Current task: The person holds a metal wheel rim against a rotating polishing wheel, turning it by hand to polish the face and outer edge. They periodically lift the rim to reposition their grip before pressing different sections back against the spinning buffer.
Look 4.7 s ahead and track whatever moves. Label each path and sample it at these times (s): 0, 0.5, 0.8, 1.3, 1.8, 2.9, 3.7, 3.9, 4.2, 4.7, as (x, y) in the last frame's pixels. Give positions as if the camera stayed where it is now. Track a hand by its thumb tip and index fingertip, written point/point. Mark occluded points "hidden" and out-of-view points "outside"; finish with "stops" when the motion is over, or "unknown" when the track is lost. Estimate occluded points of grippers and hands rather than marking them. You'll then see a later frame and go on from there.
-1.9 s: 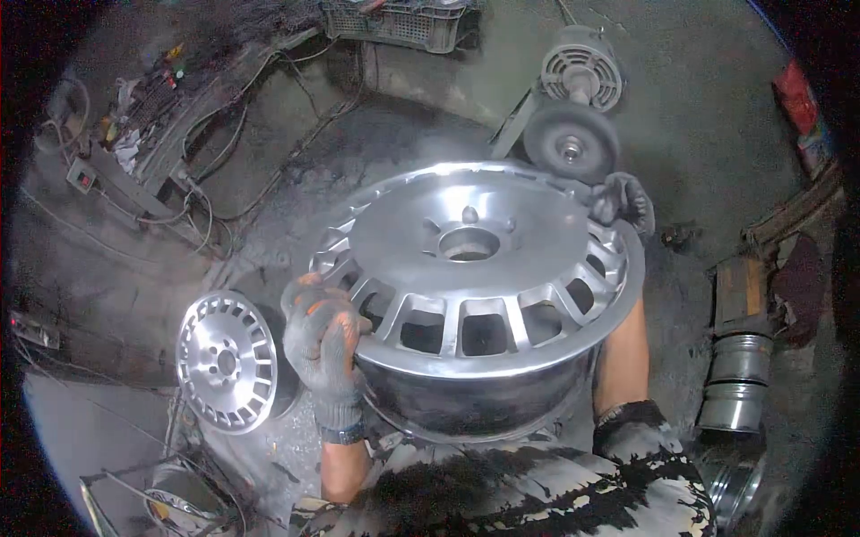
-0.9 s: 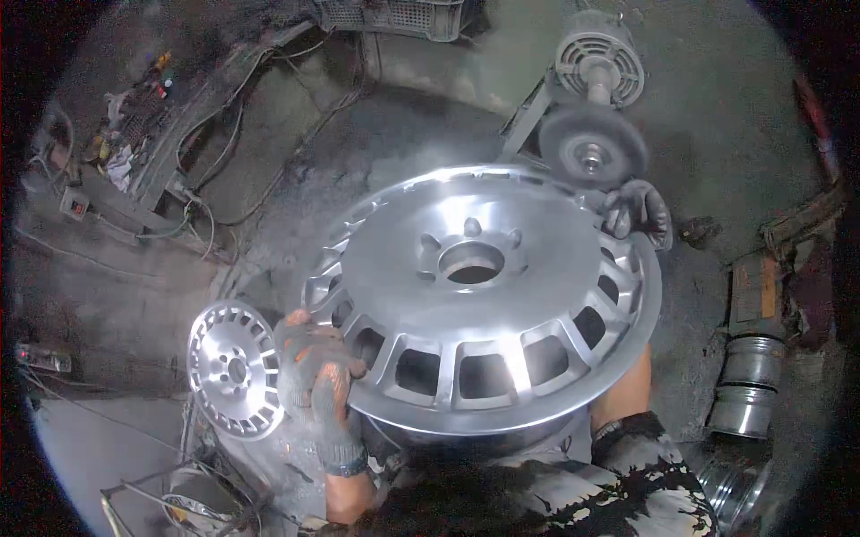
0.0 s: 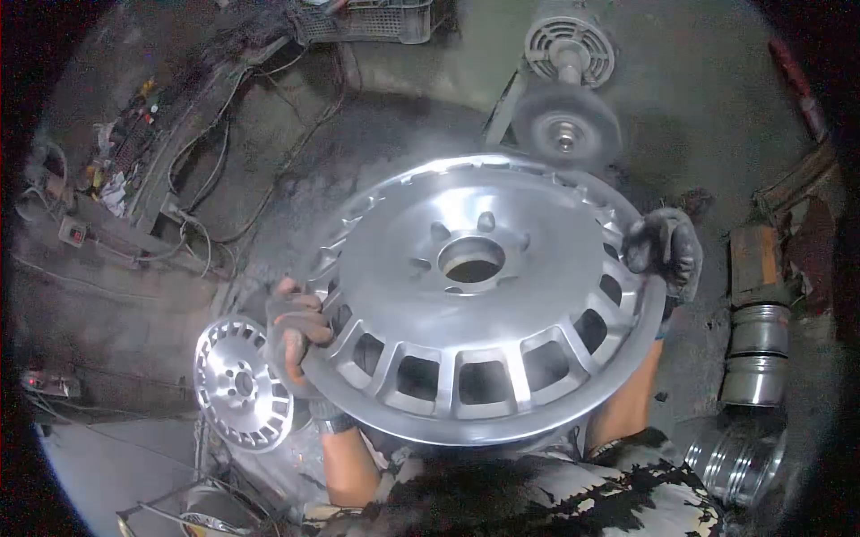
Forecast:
silver alloy wheel rim: (476, 293) (460, 273) (450, 280) (476, 300) (483, 272) (490, 307) (448, 281) (455, 285) (474, 293) (509, 294)
left hand: (295, 337)/(310, 321) (286, 328)/(292, 296) (296, 316)/(313, 311) (292, 320)/(296, 294) (283, 328)/(306, 304) (318, 369)/(338, 346) (288, 338)/(295, 315) (287, 268)/(303, 254) (282, 237)/(319, 223) (267, 250)/(296, 230)
right hand: (667, 229)/(645, 215) (618, 193)/(597, 191) (619, 181)/(598, 181) (690, 265)/(661, 254) (673, 230)/(639, 224) (703, 294)/(677, 275) (665, 241)/(634, 231) (663, 251)/(647, 245) (688, 280)/(663, 259) (696, 226)/(668, 217)

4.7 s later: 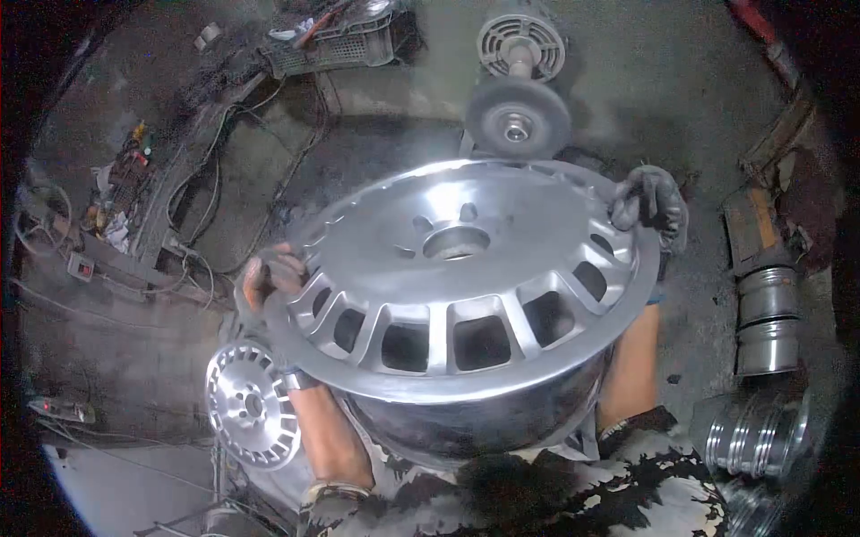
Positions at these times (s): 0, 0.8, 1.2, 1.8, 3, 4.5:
left hand: (251, 269)/(277, 249) (260, 278)/(276, 254) (257, 291)/(279, 260) (258, 295)/(272, 263) (277, 285)/(293, 282) (283, 291)/(306, 291)
right hand: (658, 184)/(628, 182) (634, 161)/(605, 158) (665, 199)/(637, 188) unknown

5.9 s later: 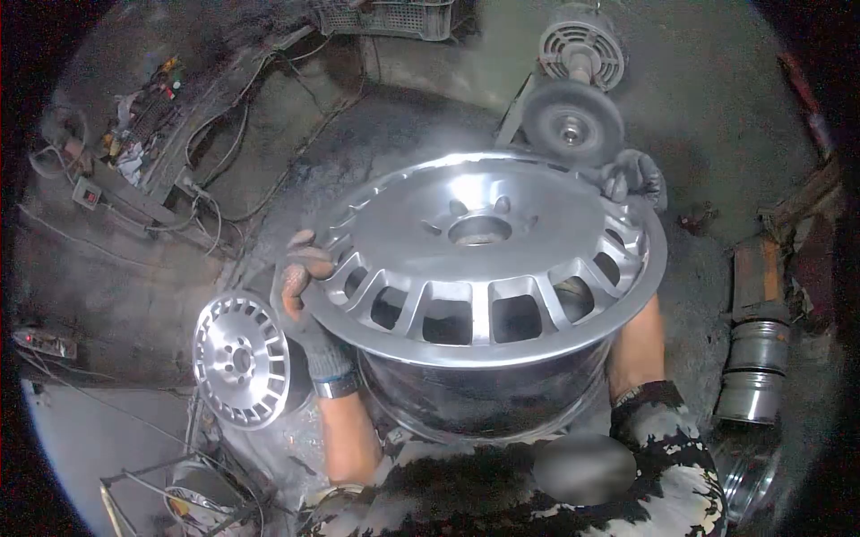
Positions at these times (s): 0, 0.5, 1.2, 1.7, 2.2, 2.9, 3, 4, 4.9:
silver alloy wheel rim: (481, 271) (487, 275) (475, 260) (495, 277) (502, 281) (478, 269) (480, 269) (474, 255) (490, 284)
left hand: (300, 278)/(325, 266) (313, 246)/(325, 238) (311, 243)/(319, 240) (319, 258)/(332, 253) (319, 259)/(336, 255) (306, 263)/(319, 259) (307, 261)/(321, 258) (295, 245)/(319, 240) (307, 283)/(335, 273)

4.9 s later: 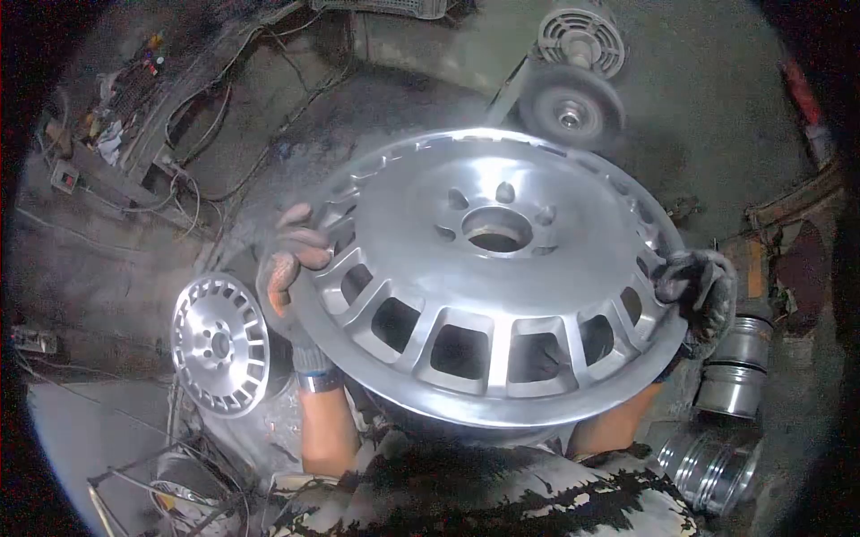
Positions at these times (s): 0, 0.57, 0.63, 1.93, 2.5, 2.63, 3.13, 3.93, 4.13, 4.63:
silver alloy wheel rim: (492, 268) (466, 251) (466, 249) (464, 248) (465, 239) (475, 244) (486, 258) (468, 244) (474, 259) (457, 238)
left hand: (289, 264)/(320, 253) (280, 283)/(308, 267) (284, 284)/(309, 269) (279, 247)/(303, 247) (280, 239)/(308, 236) (290, 250)/(312, 244) (294, 272)/(321, 258) (286, 251)/(314, 248) (286, 242)/(313, 234) (277, 260)/(308, 244)
right hand: (708, 282)/(676, 260) (699, 218)/(667, 197) (693, 215)/(665, 193) (690, 188)/(660, 181) (660, 179)/(645, 171) (685, 192)/(660, 184) (702, 225)/(679, 219) (694, 209)/(672, 194) (710, 246)/(678, 231) (688, 190)/(651, 184)

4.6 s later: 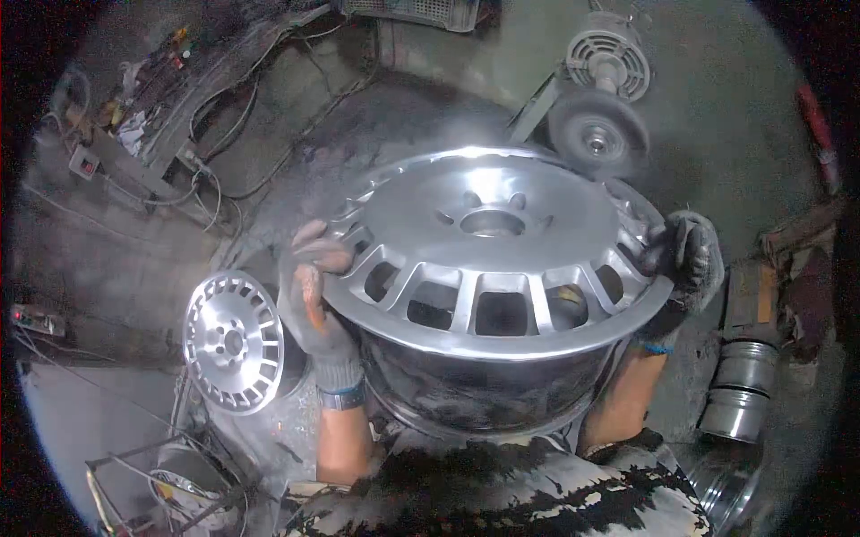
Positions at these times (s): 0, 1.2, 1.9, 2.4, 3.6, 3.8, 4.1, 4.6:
silver alloy wheel rim: (490, 264) (506, 270) (504, 281) (506, 276) (531, 284) (518, 280) (499, 281) (517, 268)
left hand: (312, 272)/(341, 257) (380, 320)/(383, 308) (334, 304)/(358, 289) (311, 284)/(328, 258) (333, 298)/(360, 273) (319, 301)/(352, 289) (309, 305)/(337, 290) (314, 242)/(324, 222)
right hand: (706, 226)/(672, 217) (700, 256)/(693, 244) (680, 220)/(666, 209) (685, 229)/(672, 208) (713, 286)/(695, 271) (707, 271)/(688, 256) (700, 248)/(677, 235) (716, 262)/(695, 249)

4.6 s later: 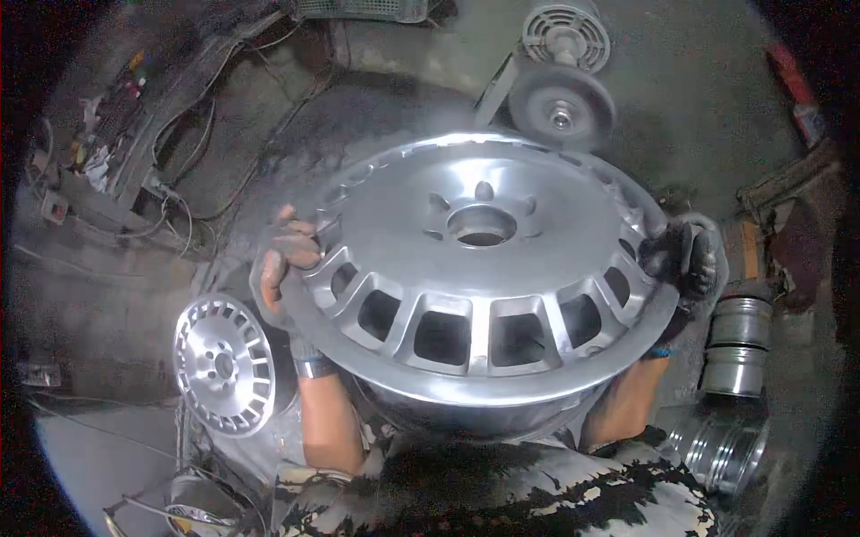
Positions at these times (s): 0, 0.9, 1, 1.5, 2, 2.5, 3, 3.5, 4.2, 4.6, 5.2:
silver alloy wheel rim: (481, 266) (491, 275) (495, 281) (472, 268) (467, 268) (476, 275) (456, 263) (492, 283) (473, 269) (480, 272) (461, 258)
left hand: (273, 262)/(281, 239) (334, 339)/(336, 307) (330, 350)/(340, 317) (342, 355)/(348, 327) (344, 342)/(345, 321) (283, 293)/(307, 276) (292, 297)/(314, 288) (331, 331)/(337, 324) (299, 314)/(323, 297) (276, 286)/(285, 234) (275, 285)/(292, 256)
right hand: (703, 235)/(679, 222) (707, 252)/(681, 237) (710, 265)/(683, 249) (694, 236)/(668, 220) (649, 171)/(642, 160) (697, 219)/(673, 218) (676, 187)/(648, 179) (675, 268)/(658, 251) (659, 172)/(640, 169) (697, 234)/(675, 226) (673, 197)/(653, 188)

